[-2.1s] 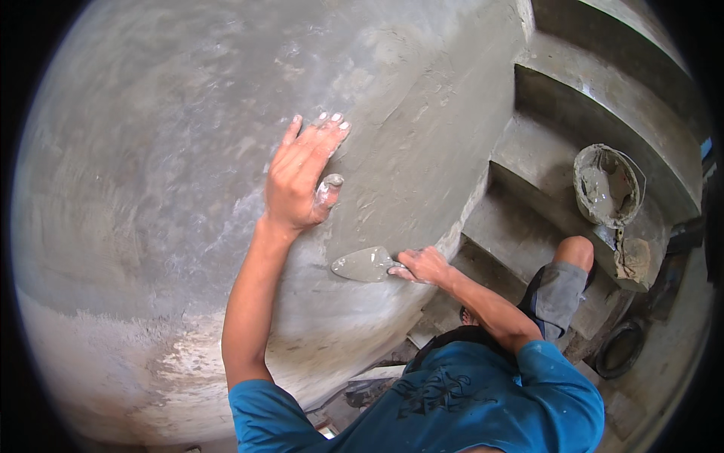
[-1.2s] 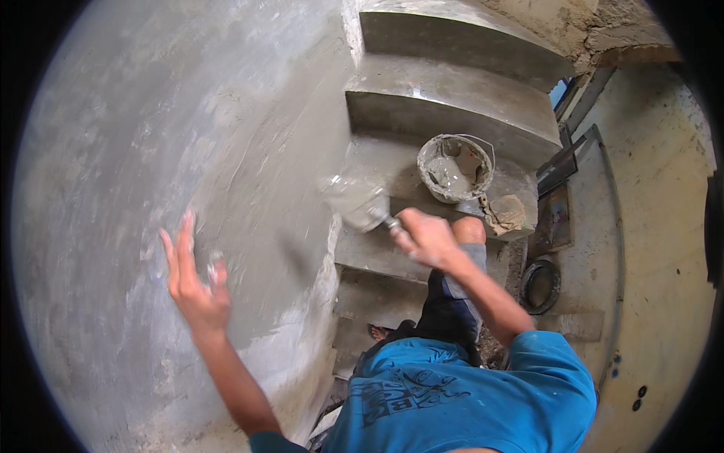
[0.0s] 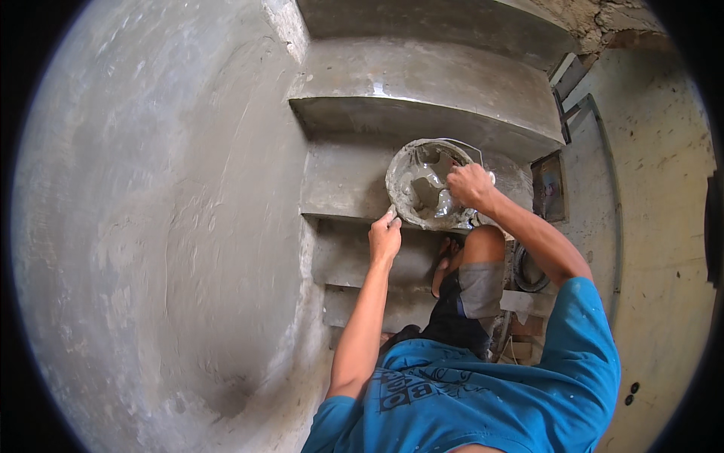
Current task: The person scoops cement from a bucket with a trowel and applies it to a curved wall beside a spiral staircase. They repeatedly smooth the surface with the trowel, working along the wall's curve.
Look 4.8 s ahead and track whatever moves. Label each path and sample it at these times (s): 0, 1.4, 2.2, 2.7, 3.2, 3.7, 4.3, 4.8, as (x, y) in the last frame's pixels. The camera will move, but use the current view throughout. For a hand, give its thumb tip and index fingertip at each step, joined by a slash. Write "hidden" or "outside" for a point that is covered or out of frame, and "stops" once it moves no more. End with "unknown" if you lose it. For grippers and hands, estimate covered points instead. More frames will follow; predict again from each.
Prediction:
metal cement trowel: (431, 190) (335, 122) (286, 84) (264, 60) (286, 73) (217, 108) (230, 116) (262, 49)
left hand: (397, 219)/(390, 209) (205, 104)/(211, 71) (192, 97)/(199, 61) (200, 86)/(208, 48) (200, 86)/(209, 47) (202, 78)/(209, 35) (199, 70)/(207, 27) (200, 69)/(207, 25)
right hand: (457, 189)/(461, 189) (352, 176)/(358, 175) (275, 114)/(293, 110) (266, 100)/(280, 89) (280, 104)/(296, 98) (243, 152)/(249, 136) (256, 158)/(263, 144) (276, 81)/(289, 70)

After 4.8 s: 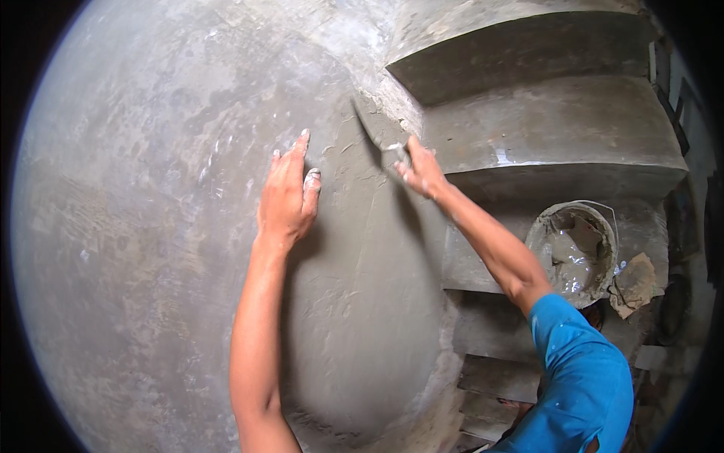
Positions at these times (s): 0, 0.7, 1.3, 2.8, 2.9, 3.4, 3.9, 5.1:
metal cement trowel: (374, 134) (402, 153) (383, 186) (578, 240) (581, 247) (571, 255) (581, 268) (409, 210)
left hand: (312, 176)/(304, 133) (300, 198)/(295, 154) (304, 194)/(300, 152) (507, 308)/(501, 289) (513, 300)/(506, 280) (535, 291)/(529, 276) (537, 288)/(534, 278) (329, 226)/(326, 193)
right hand: (398, 164)/(408, 150) (407, 188)/(418, 181) (399, 220)/(409, 210) (608, 275)/(617, 256) (611, 268)/(621, 250) (597, 257)/(602, 253) (594, 265)/(599, 258) (425, 250)/(440, 238)

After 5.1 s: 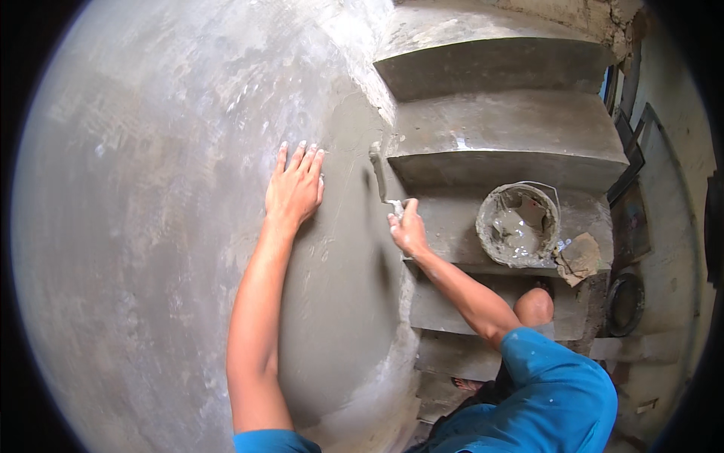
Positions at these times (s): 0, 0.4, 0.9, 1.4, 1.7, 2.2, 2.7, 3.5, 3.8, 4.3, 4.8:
metal cement trowel: (380, 179) (367, 195) (328, 197) (346, 177) (375, 169) (333, 179) (374, 180) (348, 195) (341, 219) (315, 221) (357, 162)
left hand: (317, 179)/(317, 151) (312, 176)/(314, 145) (309, 170)/(307, 139) (317, 174)/(315, 145) (317, 174)/(315, 143) (292, 164)/(293, 129) (289, 167)/(292, 132) (286, 191)/(288, 154) (281, 196)/(284, 160) (290, 200)/(292, 165) (291, 198)/(294, 163)
right hand: (392, 214)/(405, 206) (372, 224)/(386, 219) (350, 233)/(359, 219) (364, 217)/(373, 207) (376, 200)/(388, 194) (350, 219)/(359, 205) (378, 213)/(388, 204) (359, 233)/(367, 220) (363, 243)/(373, 230) (345, 256)/(353, 242) (363, 197)/(375, 188)

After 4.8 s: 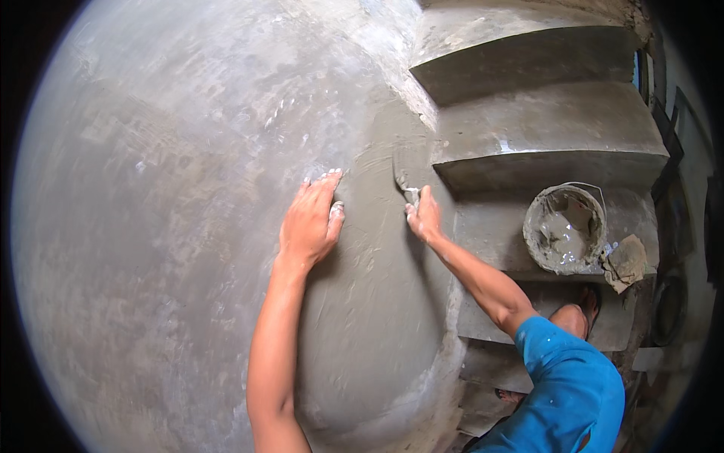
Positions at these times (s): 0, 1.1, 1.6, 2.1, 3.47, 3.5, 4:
metal cement trowel: (402, 170) (471, 250) (577, 225) (572, 227) (532, 228) (523, 229) (381, 244)
left hand: (335, 208)/(337, 173) (333, 192)/(326, 160) (518, 285)/(510, 270) (542, 267)/(532, 253) (431, 249)/(427, 219) (413, 242)/(410, 212) (329, 227)/(330, 195)
right hand: (409, 205)/(421, 196) (476, 297)/(488, 285) (607, 259)/(616, 244) (600, 235)/(606, 235) (548, 272)/(549, 263) (538, 273)/(540, 261) (391, 289)/(400, 277)

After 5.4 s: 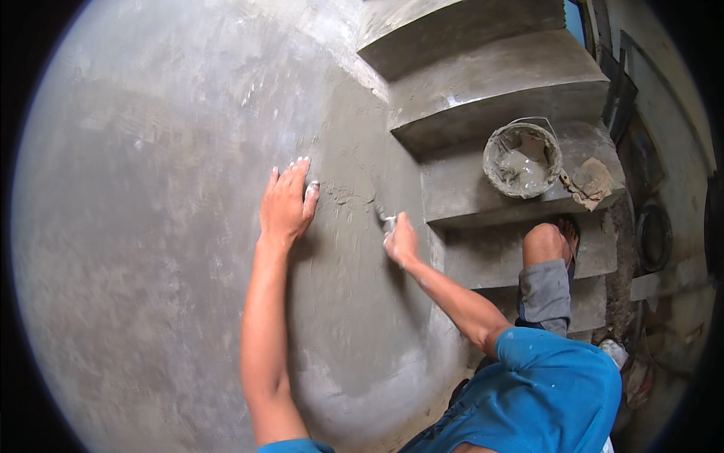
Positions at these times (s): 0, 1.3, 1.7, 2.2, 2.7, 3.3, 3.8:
metal cement trowel: (380, 203) (349, 218) (378, 212) (389, 198) (338, 237) (386, 209) (356, 233)
left hand: (310, 186)/(303, 159) (319, 194)/(304, 164) (316, 205)/(300, 174) (307, 212)/(289, 181) (312, 215)/(294, 180) (289, 215)/(272, 182) (296, 219)/(282, 186)
right hand: (390, 233)/(398, 222) (371, 254)/(376, 241) (386, 242)/(395, 233) (392, 228)/(402, 217) (369, 264)/(373, 247) (389, 246)/(398, 234) (378, 262)/(387, 247)

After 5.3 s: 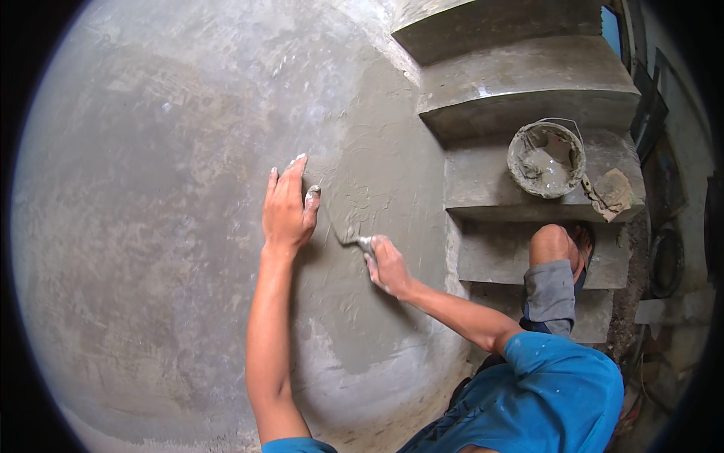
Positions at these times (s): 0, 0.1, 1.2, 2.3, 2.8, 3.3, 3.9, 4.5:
metal cement trowel: (344, 224) (340, 232) (347, 241) (491, 174) (551, 166) (548, 165) (542, 153) (391, 237)
left hand: (315, 189)/(303, 157) (314, 189)/(301, 157) (319, 193)/(305, 162) (431, 265)/(417, 249) (520, 220)/(509, 208) (515, 216)/(505, 209) (474, 222)/(460, 205) (319, 221)/(309, 192)
right hand: (371, 252)/(375, 235) (370, 265)/(373, 248) (386, 255)/(385, 239) (513, 216)/(519, 203) (571, 168)/(574, 166) (565, 171)/(571, 169) (562, 190)/(564, 177) (403, 276)/(414, 262)

